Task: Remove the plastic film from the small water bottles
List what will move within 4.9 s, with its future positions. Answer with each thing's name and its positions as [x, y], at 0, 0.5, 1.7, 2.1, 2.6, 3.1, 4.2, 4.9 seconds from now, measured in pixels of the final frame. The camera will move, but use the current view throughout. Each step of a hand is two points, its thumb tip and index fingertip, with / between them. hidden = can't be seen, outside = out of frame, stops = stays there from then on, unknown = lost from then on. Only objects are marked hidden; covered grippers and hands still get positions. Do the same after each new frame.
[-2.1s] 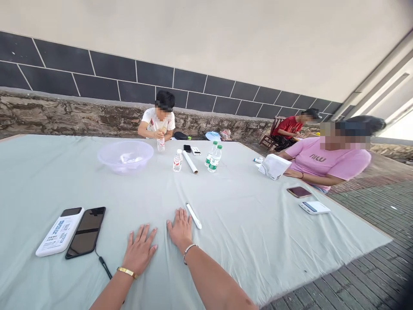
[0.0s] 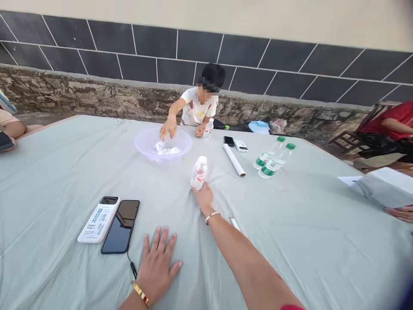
small water bottle with red label: [199, 174] [185, 278] [211, 261] [219, 279] [208, 282] [197, 286] outside outside
clear plastic film: [198, 176] [188, 284] [213, 274] [216, 284] [206, 290] [196, 297] outside outside
white pen-shaped cutter: [235, 223] [235, 223] [235, 223] [235, 223] [234, 234] [219, 260] [271, 306] [271, 306]
left hand: [176, 258]/[175, 235] [189, 268]/[186, 254] [206, 256]/[195, 236] [199, 254]/[193, 245] unknown
right hand: [194, 187]/[200, 185] [193, 296]/[197, 269] [216, 295]/[212, 291] [212, 283]/[210, 255] [235, 239]/[234, 235] [222, 264]/[214, 256] [215, 280]/[201, 264] [219, 288]/[211, 279]

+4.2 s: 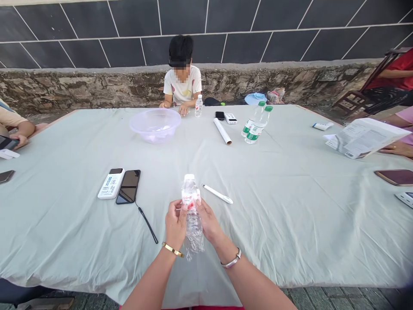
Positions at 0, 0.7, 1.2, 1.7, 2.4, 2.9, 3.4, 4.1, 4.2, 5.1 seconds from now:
small water bottle with red label: [192, 211] [196, 212] [194, 217] [197, 213] [200, 208] [202, 202] [202, 202] [202, 177] [198, 175] [203, 176]
clear plastic film: [192, 226] [184, 221] [182, 212] [176, 220] [163, 232] [159, 232] [164, 229] [171, 219] [172, 217] [143, 239]
left hand: [185, 204]/[183, 202] [166, 204]/[167, 209] [176, 204]/[175, 212] [168, 211]/[165, 220] [148, 220]/[147, 226] [133, 222]/[131, 220] [138, 233]/[138, 215] [139, 225]/[139, 221] [141, 226]/[141, 221] unknown
right hand: [195, 200]/[188, 197] [199, 207]/[195, 206] [201, 203]/[191, 207] unknown

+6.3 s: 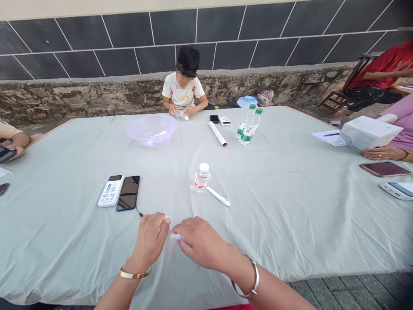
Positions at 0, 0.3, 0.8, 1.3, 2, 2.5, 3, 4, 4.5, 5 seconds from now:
small water bottle with red label: [201, 178] [201, 178] [201, 178] [201, 178] [201, 179] [198, 176] [206, 144] [205, 135] stops
small water bottle with red label: [182, 115] [182, 115] [182, 115] [182, 115] [182, 115] [182, 115] [182, 115] [180, 112] [179, 129] [184, 193]
clear plastic film: [172, 232] [169, 225] [170, 216] [168, 214] [163, 211] [167, 210] [169, 205] [154, 133] stops
clear plastic film: hidden hidden hidden hidden [179, 105] [179, 105] [179, 105] [190, 122] [181, 135] [185, 193]
left hand: [168, 219]/[167, 230] [162, 216]/[166, 224] [171, 223]/[175, 220] [166, 210]/[165, 203] [165, 206]/[161, 198] [167, 201]/[166, 197] [169, 197]/[168, 196] [152, 129]/[142, 123] [179, 170]/[173, 164] [178, 194]/[184, 197]
right hand: [181, 239]/[176, 240] [177, 219]/[174, 210] [173, 220]/[171, 212] [176, 217]/[174, 212] [196, 188]/[204, 181] [194, 187]/[202, 180] [201, 150]/[208, 147] [187, 137]/[199, 134] [183, 163]/[188, 159] [215, 197]/[218, 191]

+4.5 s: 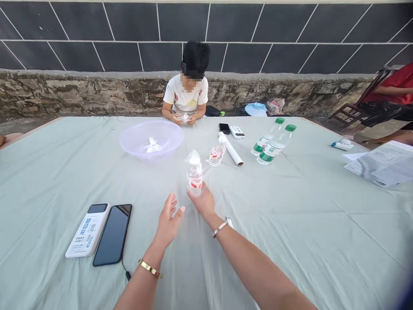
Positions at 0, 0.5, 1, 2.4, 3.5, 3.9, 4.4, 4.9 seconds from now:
small water bottle with red label: [195, 177] outside outside outside outside [202, 284] outside [215, 219]
clear plastic film: [194, 172] outside outside outside outside outside outside outside
white pen-shaped cutter: [230, 223] [230, 223] [209, 218] [251, 268] stops
left hand: [183, 207]/[175, 194] [182, 254]/[189, 252] [175, 254]/[190, 259] [180, 264]/[184, 261] [166, 263]/[168, 280] [150, 295]/[151, 308] outside [90, 301]/outside
right hand: [188, 191]/[194, 184] [234, 255]/[237, 241] [222, 239]/[215, 231] [194, 286]/[194, 262] [192, 277]/[195, 253] [190, 281]/[198, 243] [221, 294]/[223, 291] [207, 227]/[216, 211]

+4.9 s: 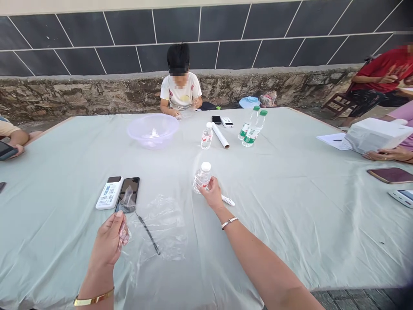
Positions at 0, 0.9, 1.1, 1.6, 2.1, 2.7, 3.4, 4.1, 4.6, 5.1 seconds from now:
small water bottle with red label: [203, 177] [199, 176] [199, 176] [199, 176] [199, 176] [199, 176] [199, 176] [201, 175] [209, 134] [208, 133]
clear plastic film: [152, 231] [132, 254] [133, 242] [162, 215] [175, 217] [173, 205] [158, 208] [176, 217] [182, 225] [170, 181]
left hand: [125, 209]/[123, 223] [137, 217]/[135, 219] [108, 205]/[101, 207] [145, 228]/[144, 242] [173, 211]/[169, 224] [169, 202]/[175, 204] [163, 200]/[160, 196] [176, 211]/[175, 207] [177, 216]/[181, 211] unknown
right hand: [198, 185]/[205, 176] [142, 272]/[131, 250] [159, 263]/[156, 261] [188, 212]/[189, 211] [179, 219]/[181, 225] [178, 208]/[174, 202] [200, 190]/[209, 177] [196, 185]/[203, 184] [203, 141]/[210, 139] [197, 157]/[203, 151]

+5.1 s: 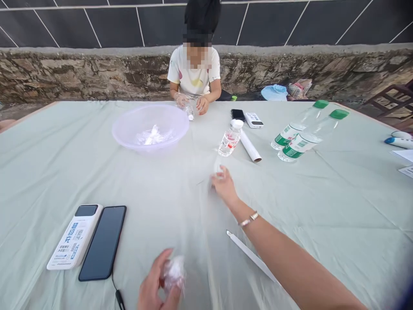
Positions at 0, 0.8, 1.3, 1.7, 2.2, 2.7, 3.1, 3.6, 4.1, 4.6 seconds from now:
clear plastic film: [169, 215] [154, 134] stops
right hand: [212, 177]/[221, 166] [198, 256]/[187, 235] [199, 249]/[188, 232] [198, 248]/[189, 234] stops

